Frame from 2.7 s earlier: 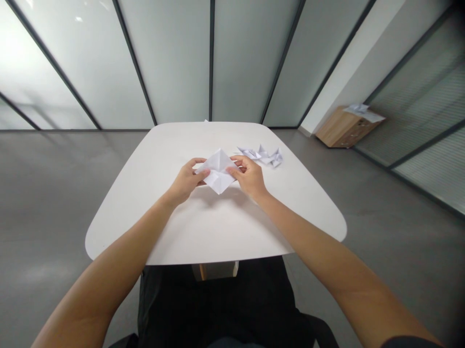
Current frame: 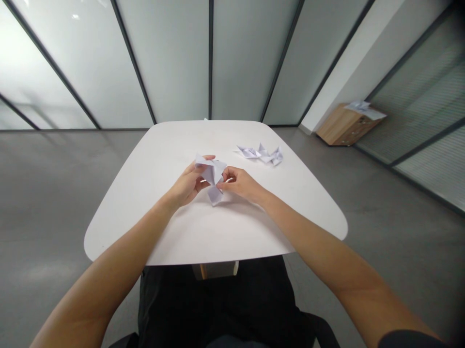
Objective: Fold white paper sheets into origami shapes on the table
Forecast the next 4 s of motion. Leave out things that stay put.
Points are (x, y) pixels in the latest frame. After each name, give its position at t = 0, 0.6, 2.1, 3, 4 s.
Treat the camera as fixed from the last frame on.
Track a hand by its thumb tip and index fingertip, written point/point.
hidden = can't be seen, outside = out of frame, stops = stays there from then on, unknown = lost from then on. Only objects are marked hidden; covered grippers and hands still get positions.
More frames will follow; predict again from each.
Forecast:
white origami paper sheet: (213, 178) (217, 180) (220, 174) (210, 160) (203, 168)
left hand: (207, 164)/(212, 160) (210, 172)/(215, 165) (210, 167)/(205, 163) (189, 156)/(187, 155) (173, 159)/(170, 162)
right hand: (217, 187)/(225, 181) (228, 174)/(229, 176) (230, 165)/(239, 167) (235, 162)/(244, 168) (237, 164)/(240, 164)

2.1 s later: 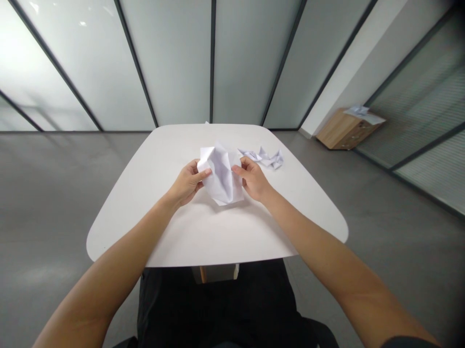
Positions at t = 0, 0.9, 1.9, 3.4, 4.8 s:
white origami paper sheet: (222, 176) (212, 162) (204, 170) (176, 170) (141, 177)
left hand: (212, 170)/(207, 165) (191, 159)/(189, 157) (175, 161)/(172, 164) (195, 209)/(190, 189) (187, 178)/(183, 167)
right hand: (232, 168)/(241, 170) (236, 165)/(245, 170) (238, 166)/(241, 167) (174, 185)/(166, 188) (251, 155)/(251, 155)

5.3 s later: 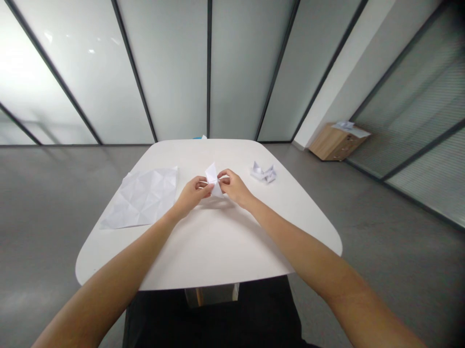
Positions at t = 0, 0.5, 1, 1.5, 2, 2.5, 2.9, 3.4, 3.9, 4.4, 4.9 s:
white origami paper boat: (214, 180) (209, 186) (210, 187) (211, 187) (207, 186) (209, 185) (205, 184) (206, 183) (205, 181) (205, 182) (209, 185)
left hand: (214, 185)/(211, 184) (212, 190)/(210, 187) (208, 186)/(213, 185) (209, 187)/(214, 183) (211, 193)/(211, 184) (207, 193)/(211, 187) (206, 191)/(207, 182) (210, 190)/(206, 180) (211, 190)/(206, 176) (197, 177)/(202, 168) (206, 186)/(203, 176)
right hand: (214, 183)/(217, 179) (211, 187)/(215, 180) (214, 187)/(216, 181) (217, 186)/(217, 181) (213, 190)/(209, 183) (211, 198)/(209, 178) (211, 194)/(208, 179) (215, 190)/(211, 177) (212, 191)/(209, 177) (218, 181)/(220, 180) (214, 189)/(215, 183)

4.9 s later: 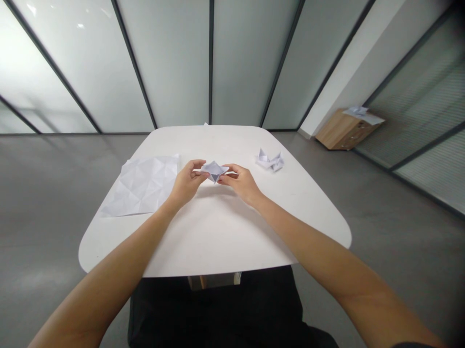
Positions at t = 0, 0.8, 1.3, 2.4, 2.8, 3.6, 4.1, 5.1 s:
white origami paper boat: (214, 171) (215, 175) (213, 180) (210, 170) (211, 175) (212, 175) (211, 174) (216, 185)
left hand: (209, 174)/(206, 163) (210, 177)/(210, 173) (212, 184)/(215, 180) (198, 162)/(201, 168) (202, 166)/(203, 170) (210, 171)/(212, 168) (210, 171)/(208, 169) (215, 186)/(217, 187)
right hand: (218, 177)/(220, 170) (217, 181)/(218, 176) (218, 183)/(217, 185) (218, 174)/(220, 173) (211, 183)/(213, 179) (214, 186)/(212, 184) (215, 185)/(214, 184) (215, 182)/(222, 175)

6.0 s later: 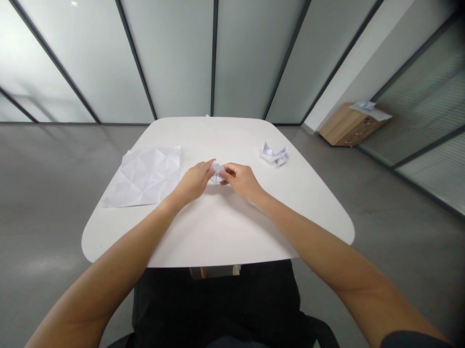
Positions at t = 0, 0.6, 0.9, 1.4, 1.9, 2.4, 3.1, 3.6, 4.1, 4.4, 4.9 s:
white origami paper boat: (217, 173) (219, 171) (220, 166) (214, 163) (217, 163) (219, 164) (223, 164) (225, 166) (222, 166) (219, 168) (217, 167)
left hand: (214, 171)/(218, 163) (217, 169)/(214, 153) (223, 174)/(216, 162) (209, 165)/(212, 156) (214, 162)/(218, 160) (216, 167)/(216, 160) (215, 168)/(216, 161) (216, 168)/(214, 167) (214, 169)/(214, 166) (214, 171)/(218, 162) (219, 167)/(214, 168)
right hand: (217, 172)/(219, 176) (219, 168)/(225, 164) (224, 162)/(230, 161) (216, 173)/(224, 166) (221, 165)/(224, 162) (223, 166)/(226, 162) (224, 166)/(225, 161) (225, 166)/(226, 161) (224, 165)/(223, 164) (222, 168)/(219, 165) (224, 166)/(222, 167)

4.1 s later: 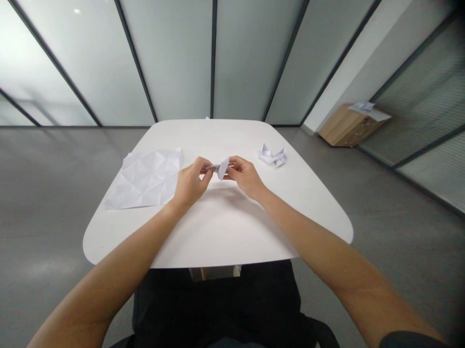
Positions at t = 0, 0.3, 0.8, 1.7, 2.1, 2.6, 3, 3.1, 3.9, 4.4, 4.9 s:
right hand: (222, 167)/(222, 165) (221, 169)/(218, 167) (223, 168)/(221, 169) (225, 163)/(222, 159) (219, 176)/(213, 164) (220, 173)/(212, 165) (220, 175)/(214, 167) (219, 174)/(216, 160) (222, 174)/(221, 169) (224, 170)/(223, 170) (221, 169)/(224, 172)

